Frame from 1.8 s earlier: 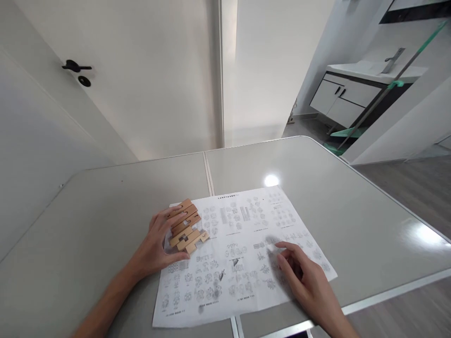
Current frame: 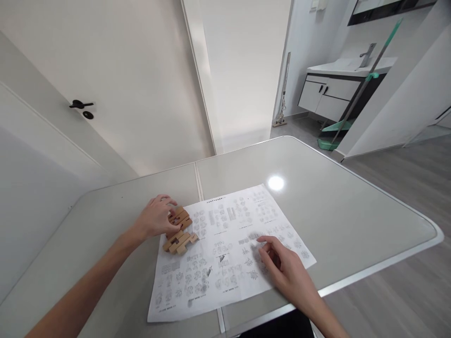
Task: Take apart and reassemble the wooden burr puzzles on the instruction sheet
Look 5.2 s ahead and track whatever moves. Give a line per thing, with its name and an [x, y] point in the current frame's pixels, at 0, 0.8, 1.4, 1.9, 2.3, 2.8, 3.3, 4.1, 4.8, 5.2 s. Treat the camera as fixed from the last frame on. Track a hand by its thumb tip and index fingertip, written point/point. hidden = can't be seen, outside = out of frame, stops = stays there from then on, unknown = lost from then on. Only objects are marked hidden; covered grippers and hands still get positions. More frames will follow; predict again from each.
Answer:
dark wooden slotted puzzle piece: [177, 211] [194, 205] [229, 210] [227, 211] [227, 211] [225, 218] [221, 220] [220, 212] stops
dark wooden notched puzzle piece: [184, 223] [201, 217] [241, 230] [241, 230] [241, 230] [240, 236] [242, 247] [227, 221] [217, 212] [217, 213]
dark wooden notched puzzle piece: [180, 217] [198, 210] [232, 219] [221, 230] stops
light wooden puzzle key block: [187, 243] [187, 243] [187, 243] [183, 238] [175, 232] stops
left hand: [178, 227]/[175, 223] [196, 219]/[193, 215] [229, 214]/[226, 213] [189, 237]/[187, 234] [215, 227]/[215, 217] [229, 226]/[218, 223] [222, 229]/[215, 228] [213, 218]/[215, 227] [214, 222]/[217, 224] [215, 225]/[218, 224]
right hand: [262, 249]/[257, 245] [260, 249]/[256, 244] [260, 248]/[256, 244] [260, 248]/[256, 244] [259, 247]/[256, 244] [249, 240]/[241, 227] [252, 253]/[255, 252] [229, 222]/[235, 235] [217, 214]/[222, 227] [218, 218]/[222, 230]

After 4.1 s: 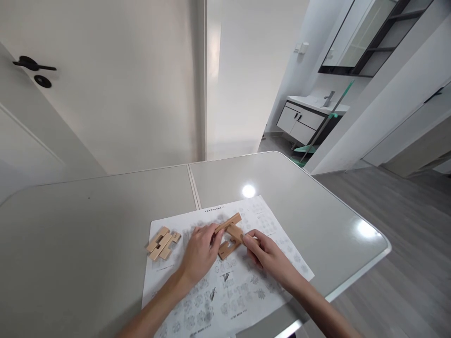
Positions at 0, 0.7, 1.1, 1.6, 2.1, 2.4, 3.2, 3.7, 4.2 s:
dark wooden slotted puzzle piece: [228, 223] [230, 224] [231, 225] [236, 230] [235, 229] [235, 231] [217, 214] [225, 219] [243, 233]
dark wooden notched puzzle piece: [236, 233] [226, 223] [227, 224] [231, 225] [233, 227] [232, 229] [221, 220] [227, 225] [241, 241]
dark wooden notched puzzle piece: [228, 248] [228, 248] [228, 248] [228, 248] [228, 248] [228, 248] [231, 245] [249, 230] [256, 226]
left hand: [221, 230]/[222, 240] [223, 234]/[225, 236] [224, 238]/[227, 237] [225, 240]/[230, 238] [224, 240]/[229, 239] [226, 240]/[229, 241] [213, 224]/[216, 227] [218, 229]/[221, 227] [228, 242]/[233, 239]
right hand: [245, 235]/[247, 249] [233, 226]/[235, 240] [236, 231]/[236, 244] [237, 236]/[241, 253] [239, 239]/[239, 251] [240, 241]/[238, 252] [231, 253]/[239, 233] [244, 236]/[255, 220] [256, 231]/[256, 222]

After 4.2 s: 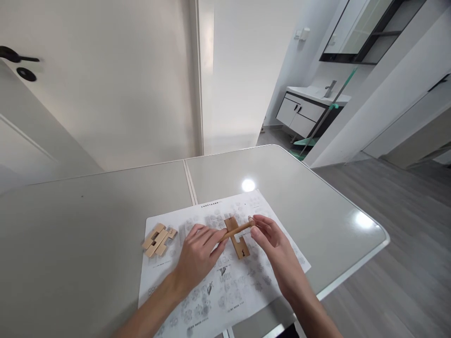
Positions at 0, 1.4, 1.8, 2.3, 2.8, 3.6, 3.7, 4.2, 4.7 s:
dark wooden slotted puzzle piece: [238, 229] [230, 245] [231, 250] [240, 243] [258, 203] [258, 198] stops
dark wooden notched puzzle piece: [237, 238] [234, 254] [233, 257] [239, 236] [255, 198] stops
dark wooden notched puzzle piece: [252, 222] [234, 242] [233, 247] [242, 246] [257, 205] [256, 201] stops
light wooden notched puzzle block: [152, 236] [152, 236] [152, 236] [152, 236] [152, 236] [152, 236] [152, 236] [146, 243] [167, 251]
light wooden notched puzzle block: [157, 242] [157, 242] [157, 242] [157, 242] [157, 242] [157, 242] [157, 242] [152, 247] [174, 251]
light wooden puzzle key block: [166, 242] [166, 242] [166, 242] [166, 242] [166, 242] [166, 242] [165, 243] [161, 247] [185, 246]
left hand: [223, 238]/[229, 235] [241, 276]/[233, 226] [241, 273]/[236, 230] [240, 267]/[232, 222] [237, 262]/[233, 231] [219, 245]/[222, 233] [202, 243]/[205, 230] [156, 254]/[144, 236] [181, 272]/[167, 236]
right hand: [252, 227]/[252, 218] [241, 245]/[239, 235] [230, 256]/[231, 240] [239, 253]/[245, 233] [250, 207]/[262, 197] [222, 209]/[217, 205] [213, 214]/[207, 213] [213, 212]/[210, 215] [214, 217]/[211, 219]

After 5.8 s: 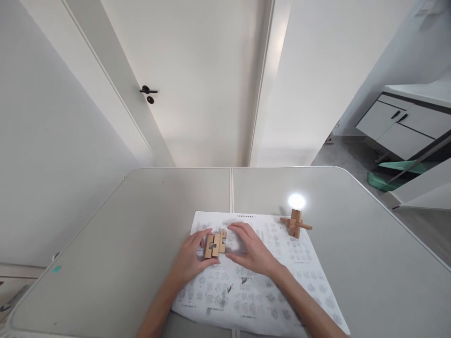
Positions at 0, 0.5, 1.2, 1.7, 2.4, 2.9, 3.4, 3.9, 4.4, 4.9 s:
light wooden notched puzzle block: [209, 246] [197, 237] [208, 234] [214, 229] [222, 233] [222, 235] [227, 233] [228, 238] [225, 241] [214, 229]
light wooden puzzle key block: [223, 241] [227, 241] [241, 231] [234, 232] [226, 237] [225, 234] [229, 231] [231, 233] [224, 236] [212, 226]
left hand: [217, 261]/[212, 232] [201, 242]/[198, 225] [209, 228]/[218, 230] [213, 227]/[220, 222] [220, 235]/[225, 223] [218, 233]/[228, 226] [228, 242]/[236, 235] [230, 247]/[239, 245] [229, 254]/[226, 230] [218, 237]/[213, 220]
right hand: [229, 254]/[227, 228] [222, 252]/[224, 231] [244, 226]/[235, 231] [240, 229]/[230, 229] [228, 242]/[228, 237] [231, 240]/[231, 239] [235, 237]/[234, 235] [232, 239]/[229, 228] [233, 240]/[233, 230] [222, 258]/[221, 230]

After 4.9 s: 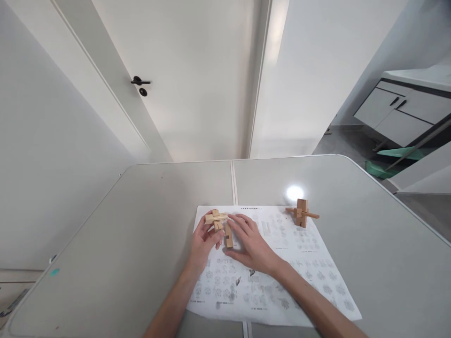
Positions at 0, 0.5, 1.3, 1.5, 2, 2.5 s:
light wooden notched puzzle block: [218, 222] [224, 225] [232, 236] [230, 234] [232, 238] [236, 231]
light wooden notched puzzle block: [228, 236] [237, 232] [232, 232] [230, 227] [235, 230] [239, 223]
light wooden puzzle key block: [216, 219] [222, 221] [226, 228] [225, 226] [228, 232] [231, 225]
left hand: [223, 229]/[216, 213] [230, 235]/[221, 215] [237, 246]/[232, 223] [235, 243]/[228, 218] [238, 249]/[233, 221] [235, 240]/[230, 218]
right hand: [227, 251]/[225, 222] [237, 237]/[235, 217] [233, 243]/[231, 222] [239, 233]/[234, 220] [241, 228]/[237, 230] [244, 221]/[239, 223]

